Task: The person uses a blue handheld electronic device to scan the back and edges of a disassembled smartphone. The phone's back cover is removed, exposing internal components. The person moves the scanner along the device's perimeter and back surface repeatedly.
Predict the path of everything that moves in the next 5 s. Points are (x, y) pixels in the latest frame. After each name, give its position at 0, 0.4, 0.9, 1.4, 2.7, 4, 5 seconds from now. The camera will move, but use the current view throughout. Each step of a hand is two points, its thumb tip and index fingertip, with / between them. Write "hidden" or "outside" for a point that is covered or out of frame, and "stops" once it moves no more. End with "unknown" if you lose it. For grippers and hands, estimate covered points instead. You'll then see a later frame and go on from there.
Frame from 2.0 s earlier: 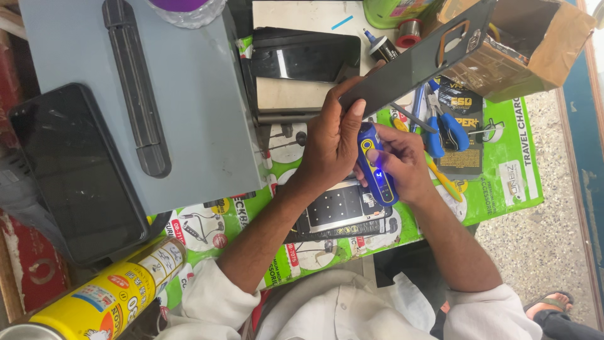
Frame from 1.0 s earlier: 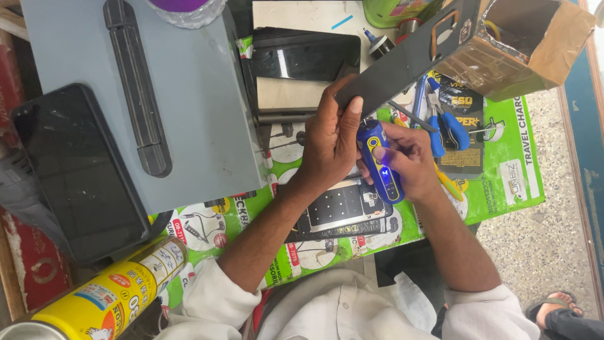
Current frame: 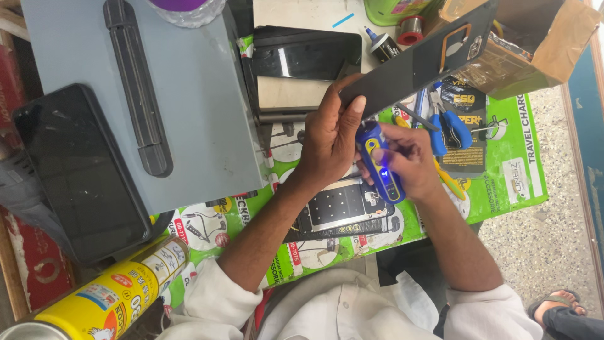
black phone back cover: (420, 61) (407, 57) (407, 56) (416, 59) (407, 59) (396, 54) (413, 64)
left hand: (360, 103)/(364, 81) (356, 100)/(360, 80) (356, 101)/(360, 76) (359, 104)/(362, 81) (354, 101)/(359, 78) (350, 100)/(351, 76) (355, 102)/(358, 81)
right hand: (376, 155)/(359, 147) (374, 154)/(359, 145) (379, 151)/(362, 132) (374, 155)/(360, 143) (367, 155)/(356, 135) (372, 150)/(360, 126) (370, 153)/(358, 131)

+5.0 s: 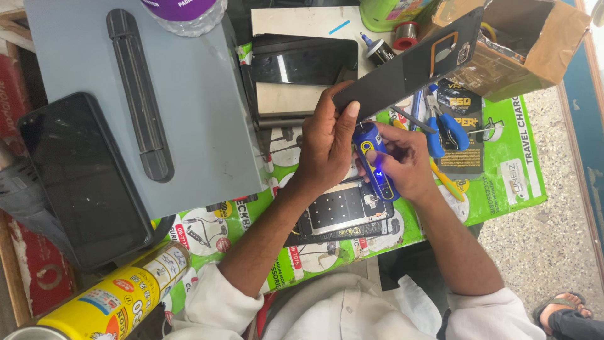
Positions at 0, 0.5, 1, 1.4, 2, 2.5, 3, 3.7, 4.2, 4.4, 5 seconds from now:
right hand: (370, 156)/(357, 134) (373, 154)/(363, 129) (369, 156)/(360, 131) (370, 155)/(363, 125) (364, 162)/(357, 131) (371, 154)/(365, 124) (370, 155)/(364, 124) (374, 154)/(368, 126) (365, 159)/(360, 128) (374, 152)/(370, 121) (371, 154)/(368, 125)

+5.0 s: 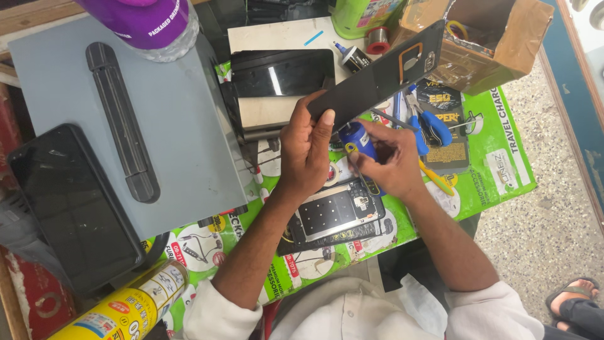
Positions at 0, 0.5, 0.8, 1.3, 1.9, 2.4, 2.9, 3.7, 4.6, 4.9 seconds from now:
black phone back cover: (377, 79) (374, 73) (377, 76) (376, 78) (380, 79) (365, 67) (365, 62) (359, 66) (382, 82) (385, 87)
left hand: (330, 115)/(333, 96) (328, 116)/(332, 94) (330, 117)/(332, 97) (330, 116)/(334, 96) (332, 116)/(336, 95) (330, 113)/(331, 90) (329, 113)/(331, 88) (322, 111)/(318, 88) (336, 117)/(338, 95) (336, 118)/(338, 98)
right hand: (354, 157)/(348, 129) (345, 166)/(344, 131) (349, 162)/(346, 132) (358, 157)/(354, 127) (350, 166)/(344, 134) (352, 161)/(347, 132) (352, 162)/(348, 131) (352, 154)/(348, 127) (356, 156)/(350, 127) (351, 166)/(345, 134)

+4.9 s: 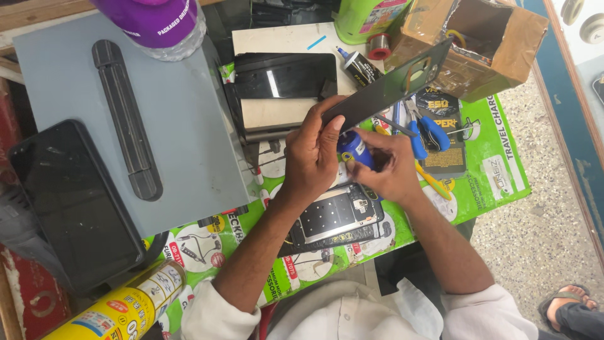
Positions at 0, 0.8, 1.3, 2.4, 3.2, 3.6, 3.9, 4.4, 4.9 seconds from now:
black phone back cover: (389, 89) (391, 89) (393, 89) (383, 84) (378, 83) (381, 84) stops
blue handheld electronic tool: (358, 160) (359, 158) (365, 159) (362, 159) (370, 157) stops
right hand: (353, 167)/(348, 135) (355, 164)/(349, 134) (360, 160)/(352, 132) (357, 162)/(352, 132) (363, 155)/(357, 129) (361, 156)/(354, 129) (363, 156)/(356, 130) stops

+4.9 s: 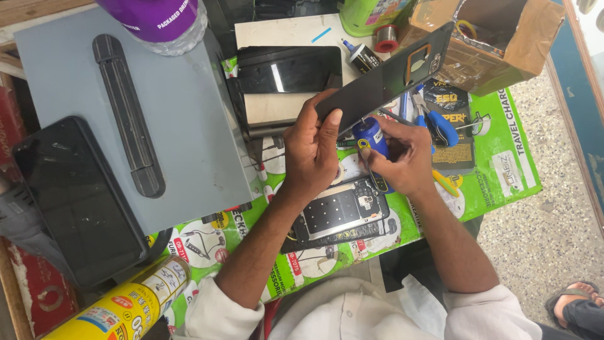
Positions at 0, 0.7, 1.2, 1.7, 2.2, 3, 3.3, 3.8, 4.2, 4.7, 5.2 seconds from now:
black phone back cover: (386, 79) (383, 80) (383, 80) (385, 81) (384, 80) (369, 77) (380, 78) (359, 122) (320, 135) (312, 138) (306, 131)
blue handheld electronic tool: (373, 155) (371, 155) (373, 154) (368, 157) (368, 156) (377, 150) (395, 144) (430, 136) (391, 149) stops
left hand: (338, 113)/(339, 93) (335, 113)/(337, 94) (334, 113)/(336, 94) (335, 113)/(337, 94) (335, 114)/(336, 95) (326, 111)/(327, 91) (325, 108)/(330, 98) (312, 111)/(322, 87) (350, 136)/(345, 94) (322, 143)/(344, 110) (282, 131)/(336, 107)
right hand: (367, 152)/(363, 125) (365, 153)/(361, 125) (364, 150)/(359, 130) (362, 155)/(357, 126) (364, 154)/(358, 126) (371, 148)/(365, 123) (390, 127)/(379, 115) (421, 116)/(424, 92) (367, 139)/(376, 114) (367, 137)/(380, 114) (367, 138)/(381, 119)

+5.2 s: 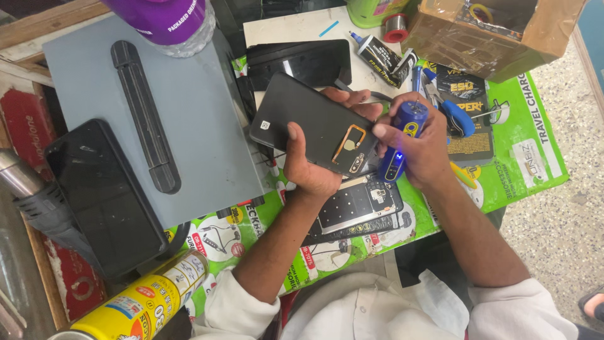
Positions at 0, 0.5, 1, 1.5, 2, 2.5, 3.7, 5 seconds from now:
black phone back cover: (314, 126) (315, 124) (297, 98) (276, 103) (286, 104) (295, 100) stops
blue handheld electronic tool: (402, 142) (407, 145) (392, 147) (371, 181) (363, 194) (365, 195) (370, 191) (373, 187)
left hand: (288, 126)/(343, 100) (279, 124)/(338, 101) (285, 99)/(331, 60) (261, 106)/(310, 71) (272, 116)/(327, 84) (285, 120)/(333, 87) (281, 120)/(332, 88) (277, 127)/(331, 89)
right hand: (376, 131)/(391, 112) (385, 142)/(396, 119) (370, 131)/(379, 111) (363, 185)/(342, 154) (355, 191)/(336, 184) (351, 195)/(343, 191) (356, 192)/(346, 187) (359, 188)/(343, 179)

